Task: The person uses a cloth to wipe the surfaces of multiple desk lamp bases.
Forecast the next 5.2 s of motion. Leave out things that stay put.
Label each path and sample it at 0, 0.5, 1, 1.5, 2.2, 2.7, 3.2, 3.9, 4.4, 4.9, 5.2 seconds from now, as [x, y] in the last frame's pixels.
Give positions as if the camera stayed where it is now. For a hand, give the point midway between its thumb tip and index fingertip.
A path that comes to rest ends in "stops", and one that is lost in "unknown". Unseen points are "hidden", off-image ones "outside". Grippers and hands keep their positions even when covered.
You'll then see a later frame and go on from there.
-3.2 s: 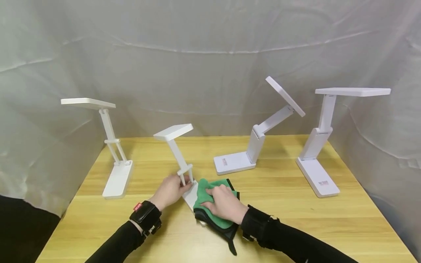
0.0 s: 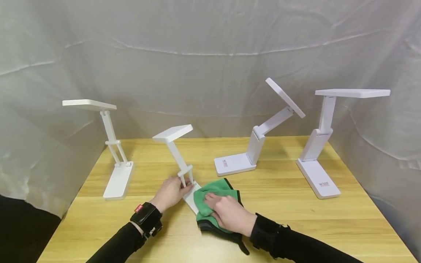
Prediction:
green cloth with black trim: [212, 206] [208, 209] [202, 208] [212, 206] [207, 200] [222, 215] [238, 201] [234, 202] [233, 201] [232, 202] [236, 203]
white folding desk lamp with twin-rod stand: [184, 167] [182, 168] [182, 169] [182, 169] [182, 168] [182, 169] [181, 168] [163, 155] [147, 142] stops
left hand: [193, 186] [192, 187] [196, 173] [194, 174] [196, 173] [195, 175] [194, 202] [186, 202] [161, 190] [160, 190] [168, 184]
right hand: [207, 208] [204, 220] [199, 219] [208, 210] [202, 192] [218, 207] [236, 189] [234, 191] [233, 192] [232, 192] [238, 191]

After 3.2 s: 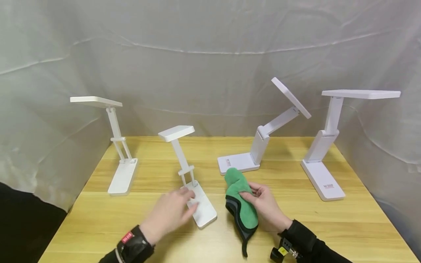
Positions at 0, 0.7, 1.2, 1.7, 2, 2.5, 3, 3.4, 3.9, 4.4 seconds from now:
green cloth with black trim: [241, 200] [237, 201] [235, 201] [235, 202] [239, 202] [265, 194] [266, 191] [263, 191] [255, 193] [229, 190]
white folding desk lamp with twin-rod stand: [185, 167] [167, 153] [152, 140] stops
pale lavender folding desk lamp with solid stand: [263, 134] [263, 134] [263, 134] [263, 134] [263, 134] [263, 133] [256, 135] [230, 140] [224, 144] [222, 147]
left hand: [197, 201] [189, 200] [164, 187] [164, 188] [172, 182] [232, 162] [232, 169] [217, 179] [218, 148] [229, 146]
right hand: [239, 188] [237, 190] [236, 191] [235, 192] [241, 191] [276, 183] [278, 180] [274, 180] [262, 182] [229, 182]

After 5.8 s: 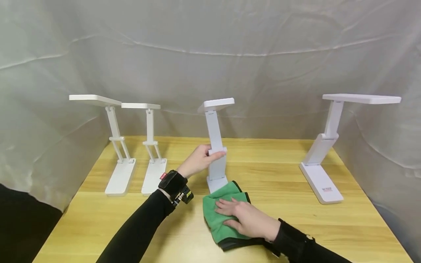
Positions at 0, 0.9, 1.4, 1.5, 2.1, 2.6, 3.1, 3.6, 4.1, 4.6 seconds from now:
green cloth with black trim: [220, 213] [216, 197] [223, 208] [219, 200] [226, 205] [227, 198] [225, 191] [225, 189] [232, 204] [232, 202]
right hand: [220, 215] [214, 197] [220, 208] [217, 199] [225, 198] [228, 190] [226, 182] [225, 181] [231, 195] [230, 194]

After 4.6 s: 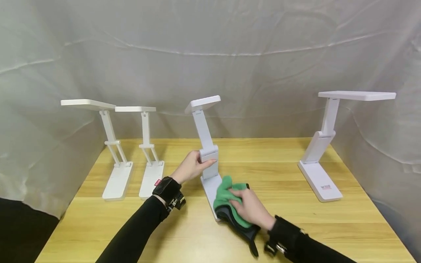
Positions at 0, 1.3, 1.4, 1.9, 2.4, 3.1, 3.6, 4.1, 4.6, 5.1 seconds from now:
green cloth with black trim: [230, 203] [224, 192] [228, 201] [223, 191] [226, 207] [220, 210] [223, 211] [224, 212] [225, 211] [227, 193]
right hand: [228, 195] [224, 185] [227, 193] [223, 183] [224, 210] [219, 213] [222, 212] [223, 212] [228, 213] [222, 206]

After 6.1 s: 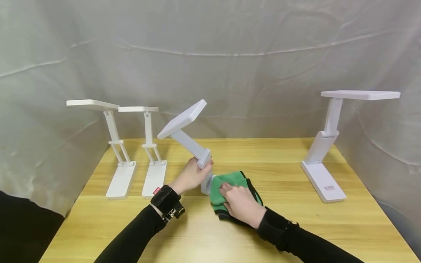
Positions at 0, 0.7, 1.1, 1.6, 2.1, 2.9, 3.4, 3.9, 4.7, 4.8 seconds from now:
green cloth with black trim: [230, 186] [227, 186] [228, 187] [234, 190] [227, 184] [236, 185] [229, 182] [241, 186] [242, 186] [235, 183]
right hand: [223, 197] [222, 197] [217, 192] [226, 196] [218, 194] [230, 197] [219, 194] [231, 198] [232, 198] [225, 196]

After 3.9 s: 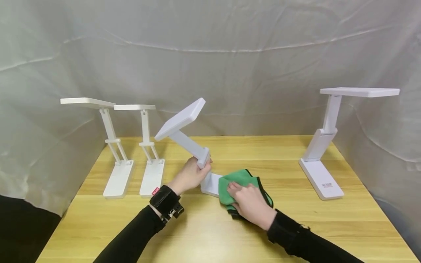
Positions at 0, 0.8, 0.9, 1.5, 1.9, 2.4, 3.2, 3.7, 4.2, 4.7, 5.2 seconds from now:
green cloth with black trim: [239, 184] [240, 184] [233, 182] [242, 185] [241, 185] [233, 182] [243, 182] [248, 183] [245, 185] stops
right hand: [229, 196] [231, 197] [224, 195] [234, 198] [233, 199] [225, 195] [238, 196] [244, 192] stops

